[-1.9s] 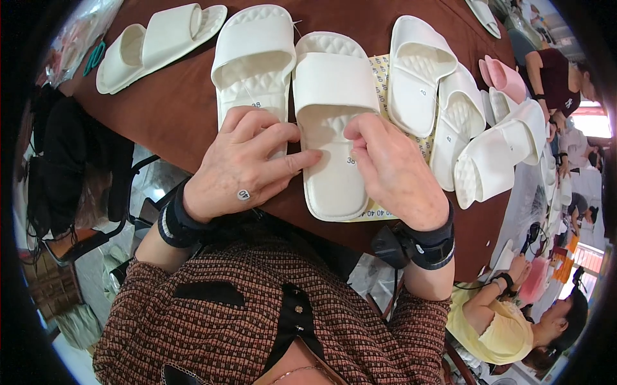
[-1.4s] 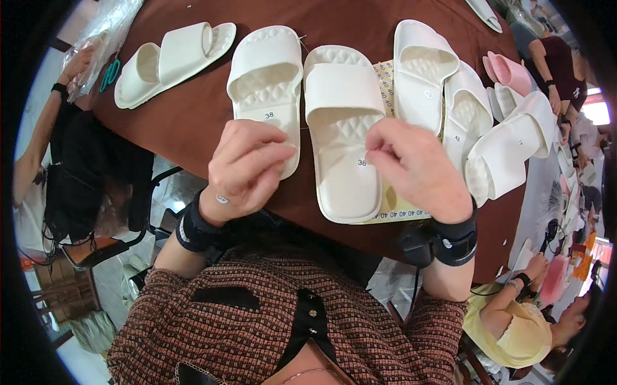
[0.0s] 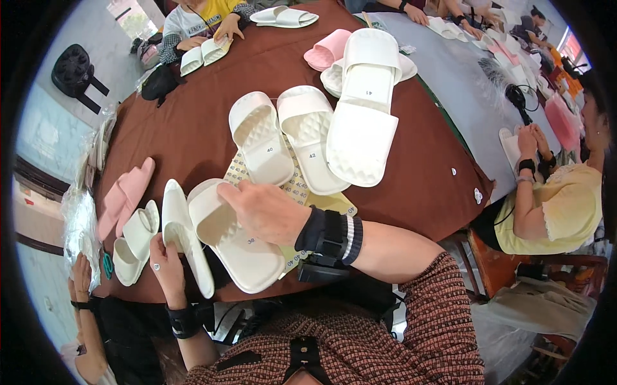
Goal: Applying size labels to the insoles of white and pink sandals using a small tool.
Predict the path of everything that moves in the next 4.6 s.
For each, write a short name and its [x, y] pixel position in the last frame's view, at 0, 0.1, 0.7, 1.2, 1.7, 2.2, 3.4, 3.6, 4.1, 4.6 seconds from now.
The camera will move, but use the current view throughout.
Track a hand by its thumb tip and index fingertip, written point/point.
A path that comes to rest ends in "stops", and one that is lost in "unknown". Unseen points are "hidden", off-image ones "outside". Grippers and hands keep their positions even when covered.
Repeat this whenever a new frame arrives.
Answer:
white slide sandal, size 38: [186, 237] [180, 241] [179, 249] [224, 248] [373, 132] [380, 160] [377, 116] stops
white slide sandal, size 38: [234, 239] [233, 241] [230, 200] [228, 170] [456, 91] [431, 122] hidden hidden hidden hidden
white slide sandal, size 40: hidden hidden hidden hidden hidden [108, 218] [126, 181] [128, 176] [89, 140] [221, 245]
white slide sandal, size 40: hidden hidden hidden hidden hidden [105, 186] [136, 155] [138, 156] [120, 150] [175, 223]
left hand: [168, 242]/[164, 232] [165, 244]/[162, 236] [167, 254]/[165, 245] [198, 220]/[195, 209] [306, 101]/[302, 83] [143, 229]/[140, 220] [116, 196]/[121, 199] [120, 189]/[122, 193] [75, 169]/[81, 171] [205, 265]/[209, 261]
right hand: [239, 211]/[228, 195] [238, 213]/[226, 195] [253, 181]/[229, 152] [261, 148]/[229, 95] [464, 97]/[466, 65] [375, 189]/[379, 144] [407, 98]/[398, 83] [426, 96]/[416, 78] [388, 114]/[371, 89] [289, 240]/[264, 203]

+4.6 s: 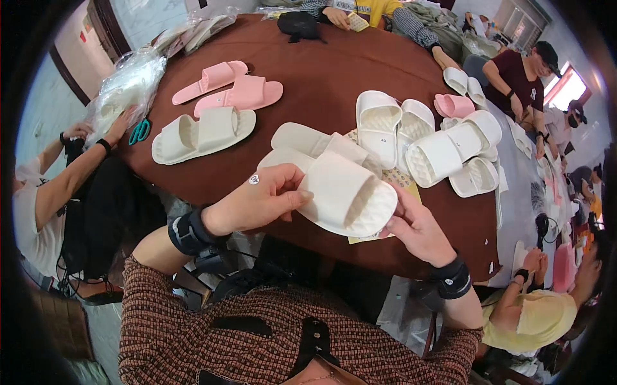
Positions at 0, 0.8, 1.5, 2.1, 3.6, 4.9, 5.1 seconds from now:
white slide sandal, size 40: [331, 190] [344, 228] [349, 204] [349, 178] stops
white slide sandal, size 40: [316, 144] [331, 163] [288, 159] [302, 165] stops
left hand: [308, 196]/[306, 196] [301, 175]/[324, 134] [260, 157]/[267, 154] [277, 209]/[283, 196] [312, 236]/[327, 212] stops
right hand: [387, 220]/[382, 182] [407, 234]/[394, 219] [400, 168]/[384, 154] [395, 166]/[390, 154] [366, 245]/[357, 232] [365, 239]/[362, 229] [371, 238]/[371, 223]

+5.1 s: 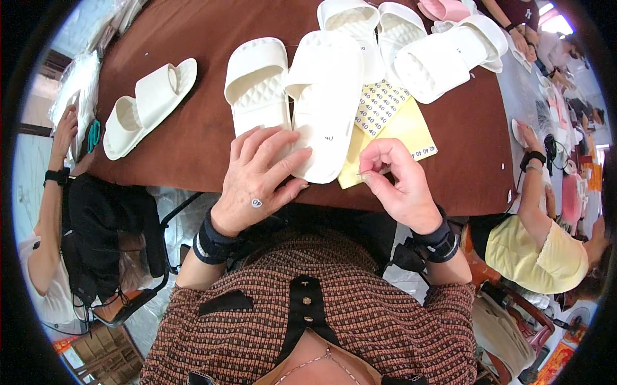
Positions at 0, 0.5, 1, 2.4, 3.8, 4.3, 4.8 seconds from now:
small round size 40 sticker: [362, 175] [327, 139] [271, 139] [266, 121] hidden [258, 125] [257, 126]
left hand: [297, 181]/[305, 152] [295, 182]/[299, 153] [264, 150]/[261, 140] [261, 122]/[259, 119] [257, 124]/[250, 116] [252, 128]/[249, 121] [251, 132]/[249, 123]
right hand: [366, 175]/[362, 156] [366, 171]/[361, 137] [318, 167]/[308, 132] [377, 57]/[364, 25] [349, 64]/[337, 47] [347, 65]/[333, 53] [342, 71]/[329, 62]

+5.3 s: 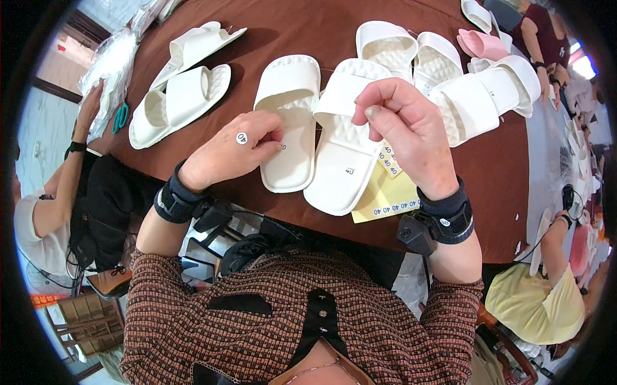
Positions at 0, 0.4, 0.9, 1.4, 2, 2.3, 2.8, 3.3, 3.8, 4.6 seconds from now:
white slide sandal, size 40: [346, 137] [346, 137] [346, 137] [346, 137] [350, 144] [352, 149] [532, 133] [512, 154] [519, 169] [519, 169]
white slide sandal, size 40: [288, 122] [288, 122] [288, 122] [288, 122] [293, 122] [300, 112] [507, 78] [521, 120] [508, 151] [508, 151]
small round size 40 sticker: [282, 146] [283, 146] [283, 146] [283, 146] [292, 144] [282, 130] hidden hidden hidden hidden
left hand: [275, 146]/[274, 138] [273, 146]/[275, 140] [261, 155]/[263, 139] [260, 148]/[260, 140] [255, 147]/[255, 144] [255, 146]/[255, 144] [248, 148]/[248, 146] [215, 250]/[216, 202] unknown
right hand: [370, 111]/[358, 103] [373, 109]/[361, 102] [381, 103]/[369, 94] [373, 105]/[369, 88] [334, 109]/[327, 99] [344, 100]/[345, 95] [553, 106]/[547, 86] [528, 156]/[534, 133] [559, 185]/[564, 160] outside/[532, 360]

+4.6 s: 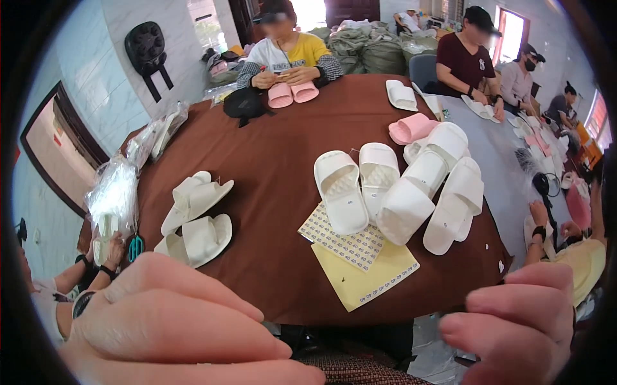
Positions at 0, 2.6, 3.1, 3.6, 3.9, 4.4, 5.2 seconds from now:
white slide sandal, size 38: [175, 249] [175, 249] [175, 249] [175, 249] [175, 249] [175, 249] [188, 244]
white slide sandal, size 38: [202, 242] [202, 242] [202, 242] [202, 242] [202, 242] [202, 242] [213, 232]

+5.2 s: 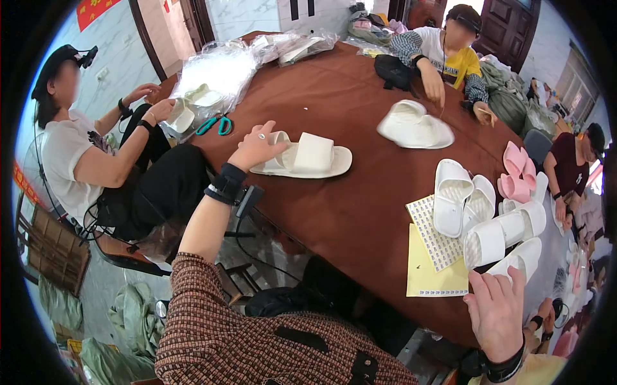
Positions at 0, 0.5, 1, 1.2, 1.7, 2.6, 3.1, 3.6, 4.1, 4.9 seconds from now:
white slide sandal, size 38: [281, 154] [333, 170] [361, 194] [337, 193] [378, 199] [373, 206] stops
white slide sandal, size 38: [312, 158] [363, 188] [418, 224] [442, 233] [424, 228] [410, 235] stops
left hand: [287, 146]/[272, 121] [317, 155]/[313, 132] [336, 182]/[340, 152] [315, 178]/[321, 151] [375, 199]/[399, 181] [380, 283]/[391, 263] stops
right hand: [472, 300]/[476, 276] [426, 276]/[441, 235] [460, 243]/[450, 228] [499, 233]/[491, 222] [463, 178]/[460, 170] [420, 250]/[417, 242] [413, 257]/[411, 243] [411, 255]/[408, 242] [411, 251]/[409, 235] [410, 251]/[408, 234]

